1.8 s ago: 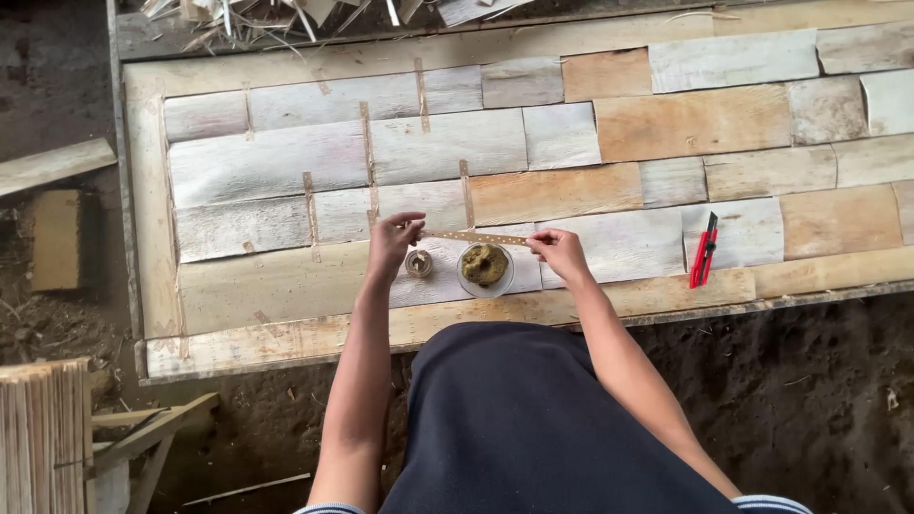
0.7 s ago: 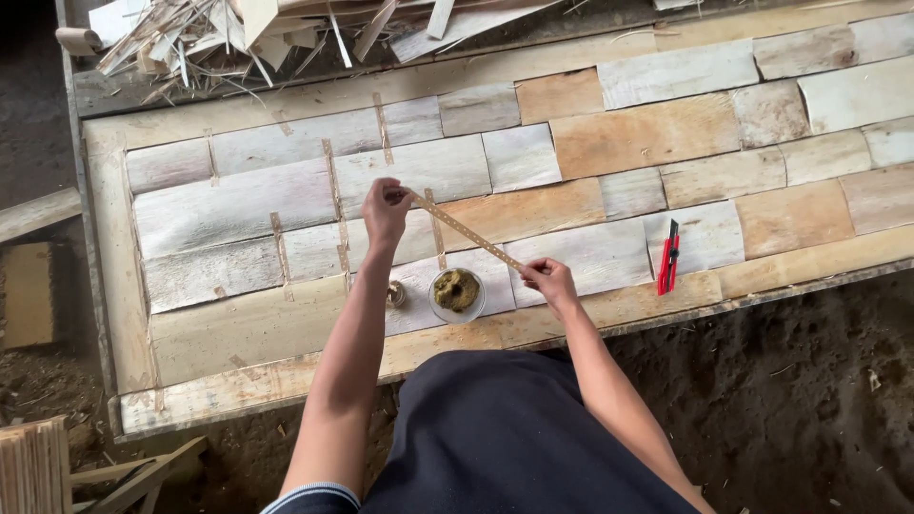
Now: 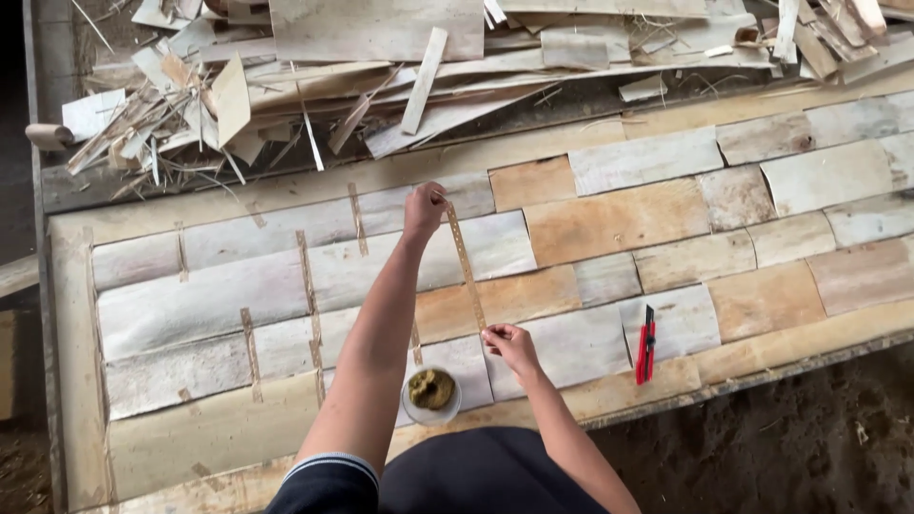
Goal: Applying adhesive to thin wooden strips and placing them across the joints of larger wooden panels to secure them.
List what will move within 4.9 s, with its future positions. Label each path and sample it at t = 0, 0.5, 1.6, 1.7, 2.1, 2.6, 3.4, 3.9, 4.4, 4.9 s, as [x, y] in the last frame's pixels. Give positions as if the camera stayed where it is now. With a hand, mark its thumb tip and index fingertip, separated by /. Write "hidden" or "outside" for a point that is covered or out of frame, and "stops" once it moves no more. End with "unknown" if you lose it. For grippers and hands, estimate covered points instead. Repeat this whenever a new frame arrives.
perforated brown tape strip: [466, 266] [459, 256] [373, 381] [384, 390] [371, 391] [372, 392] [376, 386] [378, 384] [398, 394] [408, 403]
left hand: [448, 208]/[447, 194] [443, 200]/[448, 195] [303, 367]/[293, 352] [335, 386]/[336, 372] [439, 444]/[435, 407] [442, 443]/[431, 400] [442, 446]/[438, 399] [433, 441]/[431, 394] [425, 443]/[427, 393] [424, 444]/[423, 392]
right hand: [482, 333]/[485, 331] [473, 321]/[476, 320] [441, 399]/[441, 391] [439, 400]/[441, 393] [439, 400]/[441, 398] [441, 407]/[439, 413] [444, 407]/[439, 404] [440, 404]/[439, 405] [449, 409]/[451, 407] [456, 415]/[457, 413]

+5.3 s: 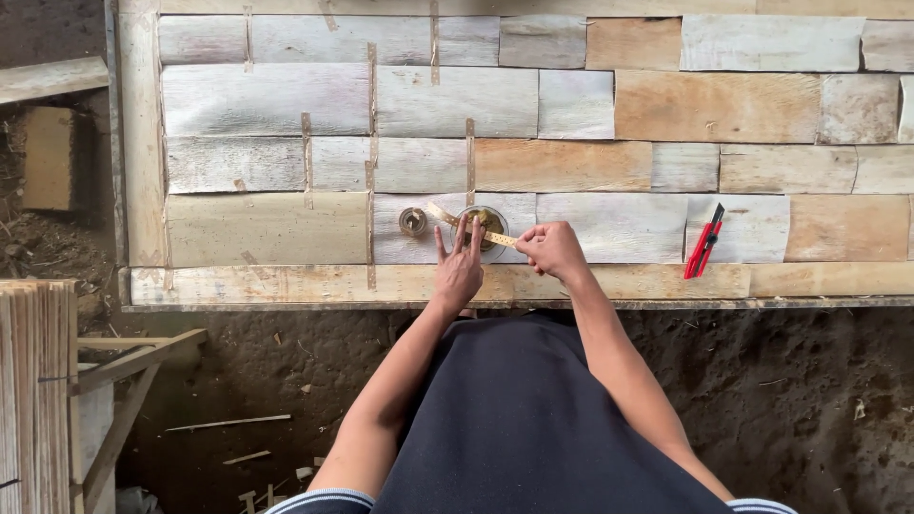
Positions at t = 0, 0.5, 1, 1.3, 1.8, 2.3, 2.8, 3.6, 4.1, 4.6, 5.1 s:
perforated brown tape strip: [478, 233] [497, 237] [533, 224] [563, 197] [559, 180] [554, 164] [531, 145] [541, 162] [543, 149] [541, 158] [544, 130]
left hand: [470, 268]/[478, 216] [476, 270]/[480, 219] [480, 272]/[481, 220] [477, 236]/[484, 205] [554, 186]/[559, 174] [542, 166]/[545, 134] [532, 146]/[519, 110] [533, 151]/[514, 116] [504, 203]/[516, 151] [502, 194]/[512, 155] [508, 218]/[506, 174]
right hand: [521, 245]/[520, 246] [532, 243]/[533, 244] [576, 229]/[573, 228] [595, 195]/[592, 203] [573, 191]/[577, 188] [567, 163]/[566, 159] [556, 149]/[562, 137] [555, 150]/[557, 145] [564, 137]/[570, 133] [564, 134]/[570, 131] [585, 52]/[586, 47]

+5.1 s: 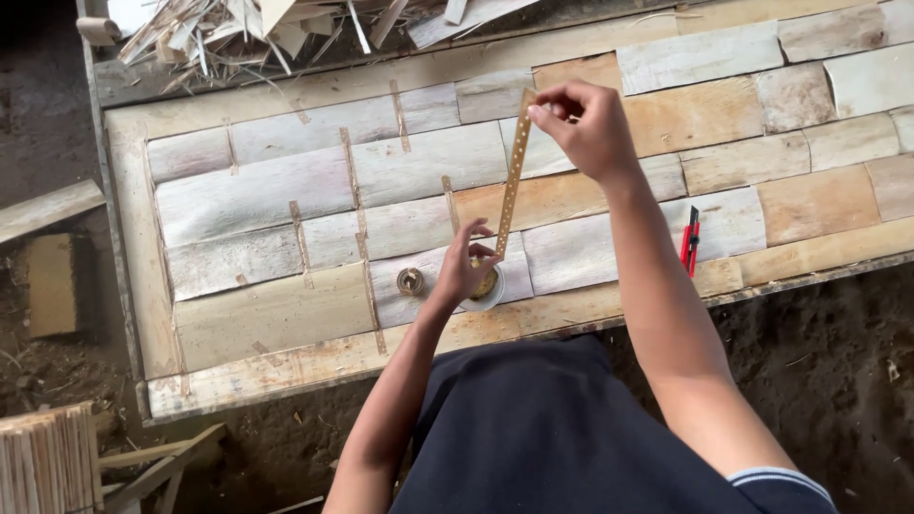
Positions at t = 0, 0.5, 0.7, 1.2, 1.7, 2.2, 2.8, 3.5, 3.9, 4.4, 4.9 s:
perforated brown tape strip: [513, 178] [518, 157] [519, 150] [509, 151] stops
left hand: [498, 260]/[487, 221] [518, 247]/[497, 214] [522, 231]/[501, 208] [522, 206]/[503, 197] stops
right hand: [532, 112]/[533, 107] [525, 81]/[526, 76] [520, 79]/[521, 77] [498, 91]/[498, 93] [492, 94]/[492, 97] [492, 98]/[492, 99] [489, 96]/[490, 96] [491, 98]/[492, 97] [490, 96]/[491, 93] [491, 97]/[493, 95] [489, 91]/[500, 86]

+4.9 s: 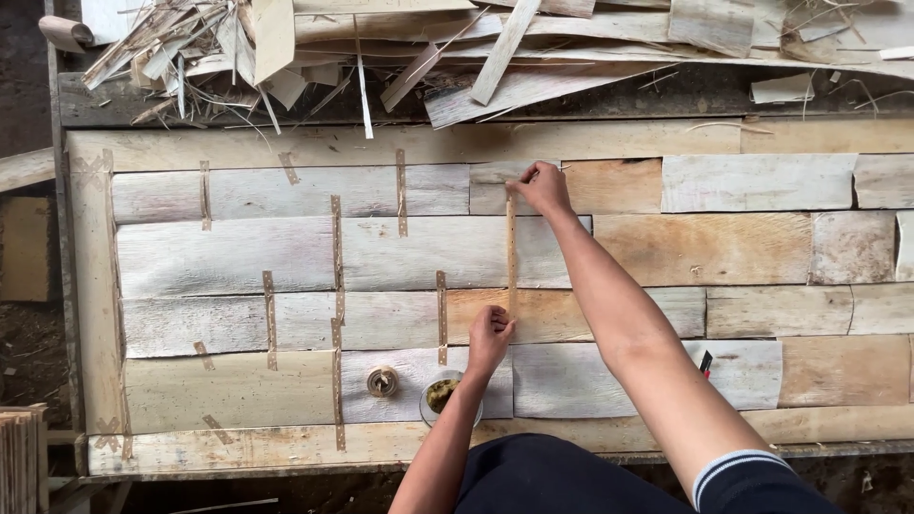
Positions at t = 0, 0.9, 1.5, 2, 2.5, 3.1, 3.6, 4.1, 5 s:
perforated brown tape strip: [511, 254] [520, 296] [523, 318] [524, 320] [535, 315] [542, 264] [544, 255] [548, 262] [558, 274]
left hand: [514, 322]/[502, 311] [501, 312]/[503, 311] [500, 313]/[502, 311] [499, 313]/[501, 311] [484, 280]/[486, 277] [485, 214]/[506, 189] [482, 219]/[507, 196] [479, 227]/[505, 208] [478, 250]/[510, 232]
right hand: [508, 185]/[522, 181] [517, 316]/[519, 314] [514, 328]/[516, 325] stops

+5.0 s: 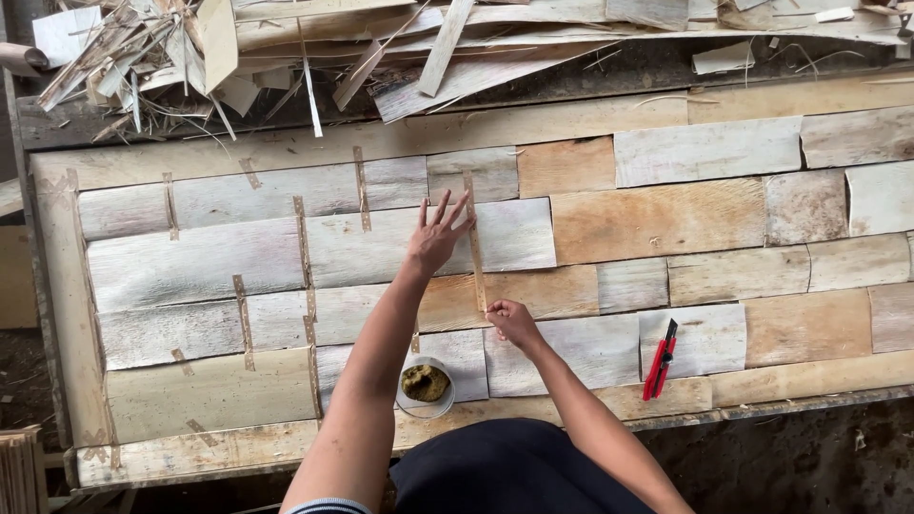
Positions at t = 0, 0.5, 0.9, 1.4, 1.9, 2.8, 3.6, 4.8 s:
left hand: [445, 240]/[475, 220] [446, 265]/[478, 245] [451, 288]/[482, 270] [455, 326]/[486, 306] [465, 339]/[485, 319] [472, 336]/[492, 314] [476, 339]/[489, 317] [481, 338]/[489, 314]
right hand: [488, 317]/[486, 313] [488, 318]/[486, 312] [487, 319]/[485, 313] [486, 318]/[489, 315] [490, 325]/[493, 314] [470, 263]/[471, 236] [466, 239]/[466, 209] [522, 160]/[521, 155]

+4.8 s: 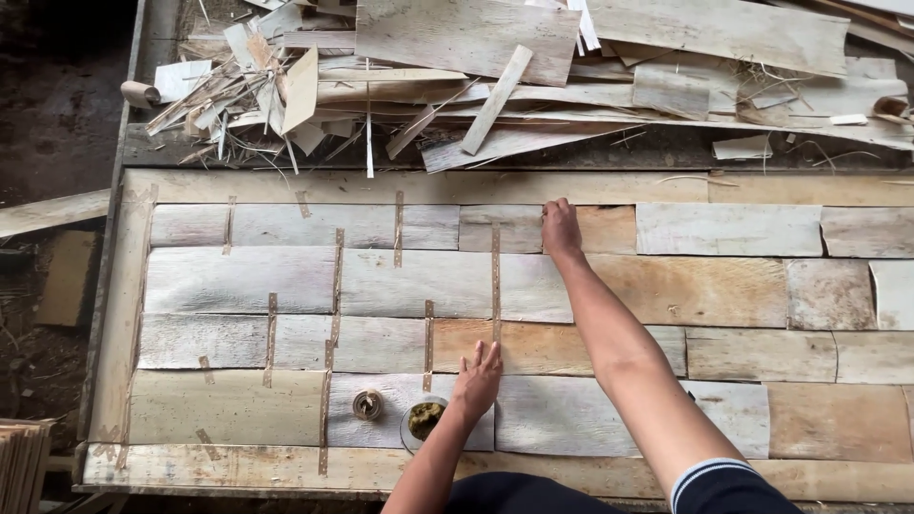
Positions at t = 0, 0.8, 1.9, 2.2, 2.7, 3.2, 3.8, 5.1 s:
small pale wood sliver: hidden [547, 225] [636, 410] [635, 411] [633, 413] [633, 413] [633, 413] hidden
left hand: [489, 382]/[500, 360] [489, 384]/[498, 363] [489, 397]/[502, 381] [498, 424]/[487, 420] [385, 472]/[389, 457] [348, 490]/[359, 483] [367, 476]/[372, 466] [381, 450]/[379, 436]
right hand: [545, 218]/[545, 213] [547, 227]/[550, 225] [665, 397]/[663, 398] [608, 381]/[606, 374] [508, 353]/[492, 326] [508, 349]/[490, 320] [526, 346]/[526, 347] [685, 400]/[710, 407]

